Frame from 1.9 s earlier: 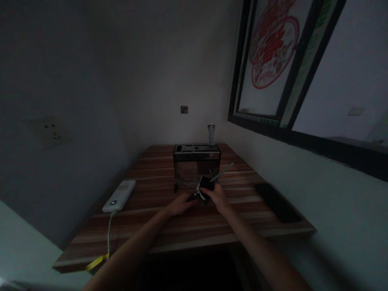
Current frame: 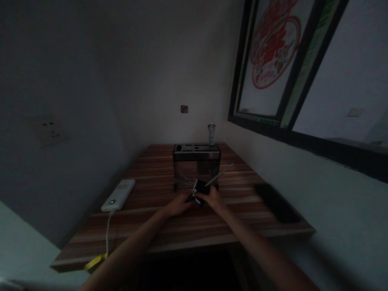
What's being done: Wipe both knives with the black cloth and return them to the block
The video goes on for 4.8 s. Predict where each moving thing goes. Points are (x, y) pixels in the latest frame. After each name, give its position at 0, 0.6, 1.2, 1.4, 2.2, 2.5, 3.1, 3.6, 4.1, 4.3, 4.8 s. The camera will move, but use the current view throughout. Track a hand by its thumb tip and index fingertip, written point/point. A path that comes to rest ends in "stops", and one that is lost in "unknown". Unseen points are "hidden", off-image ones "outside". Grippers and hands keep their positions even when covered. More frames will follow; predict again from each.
black cloth with white trim: (202, 190) (202, 190) (217, 179) (226, 176) (218, 178) (202, 190) (201, 191) (211, 182) (231, 175) (238, 175) (218, 178)
left hand: (196, 203)/(198, 199) (196, 202)/(199, 198) (197, 201)/(195, 203) (197, 202)/(195, 205) (198, 202)/(192, 207) (197, 202)/(197, 203) (196, 203)/(198, 202) (197, 201)/(195, 203) (198, 204)/(195, 207) stops
right hand: (196, 194)/(199, 186) (197, 192)/(199, 186) (214, 177)/(212, 175) (225, 172)/(224, 170) (218, 175)/(216, 173) (198, 191)/(199, 186) (197, 193)/(200, 185) (208, 181)/(206, 180) (233, 170)/(232, 169) (240, 170)/(240, 168) (216, 176)/(215, 174)

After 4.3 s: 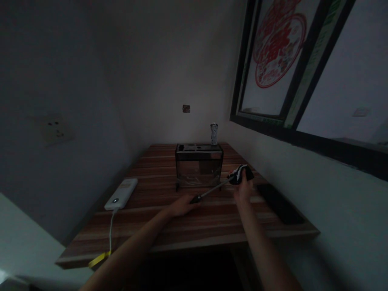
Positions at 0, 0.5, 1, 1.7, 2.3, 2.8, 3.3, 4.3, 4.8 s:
black cloth with white trim: (241, 175) (220, 178) (204, 190) (207, 187) (221, 178) (241, 174) (219, 179) (205, 191) (215, 182)
right hand: (243, 170)/(242, 168) (219, 176)/(217, 173) (199, 193)/(201, 186) (202, 188)/(203, 185) (220, 175)/(218, 174) (243, 170)/(242, 168) (216, 178)/(214, 176) (199, 193)/(203, 187) (211, 182)/(213, 177)

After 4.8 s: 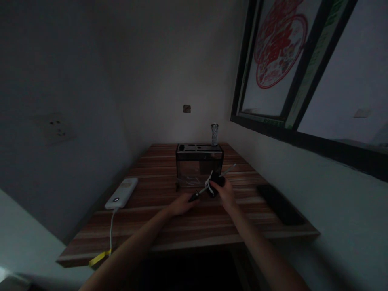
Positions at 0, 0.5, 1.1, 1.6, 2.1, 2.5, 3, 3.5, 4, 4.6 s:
black cloth with white trim: (215, 183) (235, 174) (218, 179) (204, 192) (204, 192) (211, 186) (230, 176) (234, 175) (204, 192) (205, 191)
left hand: (199, 201)/(197, 204) (199, 204)/(198, 206) (199, 202)/(196, 206) (199, 203)/(202, 198) (198, 203)/(201, 199) (199, 202)/(198, 203) (200, 203)/(198, 205) (200, 204)/(196, 206) (199, 203)/(200, 202) (197, 201)/(201, 195)
right hand: (211, 182)/(213, 177) (237, 172)/(238, 169) (217, 177)/(218, 174) (198, 195)/(201, 188) (200, 193)/(201, 186) (208, 184)/(208, 180) (233, 172)/(232, 169) (237, 171)/(237, 169) (200, 192)/(201, 187) (200, 192)/(201, 185)

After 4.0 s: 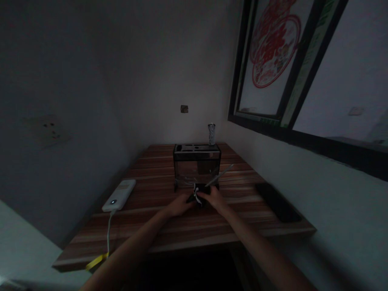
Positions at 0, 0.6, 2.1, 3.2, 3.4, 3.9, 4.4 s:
black cloth with white trim: (202, 192) (203, 191) (228, 176) (202, 192) (202, 191) (211, 183) (231, 176)
left hand: (197, 203)/(198, 202) (196, 201)/(200, 195) (194, 199)/(197, 194) (189, 200)/(194, 191) (190, 199)/(194, 190) (191, 197)/(193, 191) (194, 198)/(195, 193)
right hand: (198, 192)/(200, 187) (199, 191)/(200, 185) (230, 171)/(229, 168) (196, 191)/(197, 186) (197, 191)/(198, 185) (208, 181)/(207, 178) (234, 171)/(233, 169)

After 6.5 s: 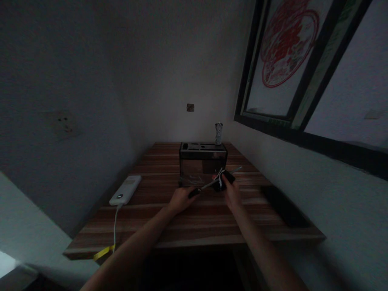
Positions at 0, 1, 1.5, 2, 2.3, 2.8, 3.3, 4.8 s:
black cloth with white trim: (223, 179) (212, 187) (206, 192) (207, 191) (212, 186) (235, 176) (224, 178) (207, 188)
right hand: (223, 175)/(220, 172) (209, 184)/(208, 180) (201, 192)/(203, 184) (202, 191)/(204, 185) (209, 185)/(212, 181) (237, 173)/(239, 173) (228, 175)/(228, 174) (206, 187)/(207, 183)

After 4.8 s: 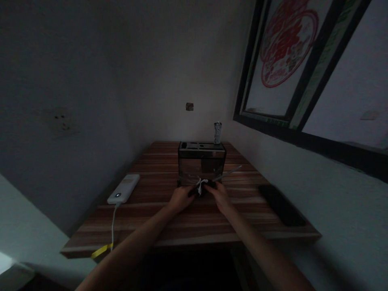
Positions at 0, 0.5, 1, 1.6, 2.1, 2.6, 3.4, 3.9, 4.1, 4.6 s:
black cloth with white trim: (206, 187) (228, 174) (224, 175) (204, 190) (205, 190) (215, 179) (237, 173) (206, 190) stops
right hand: (205, 186)/(205, 182) (230, 173)/(232, 171) (226, 174)/(227, 172) (200, 189)/(202, 185) (202, 188)/(203, 182) (216, 178)/(215, 175) (240, 172)/(240, 172) (202, 190)/(205, 183) stops

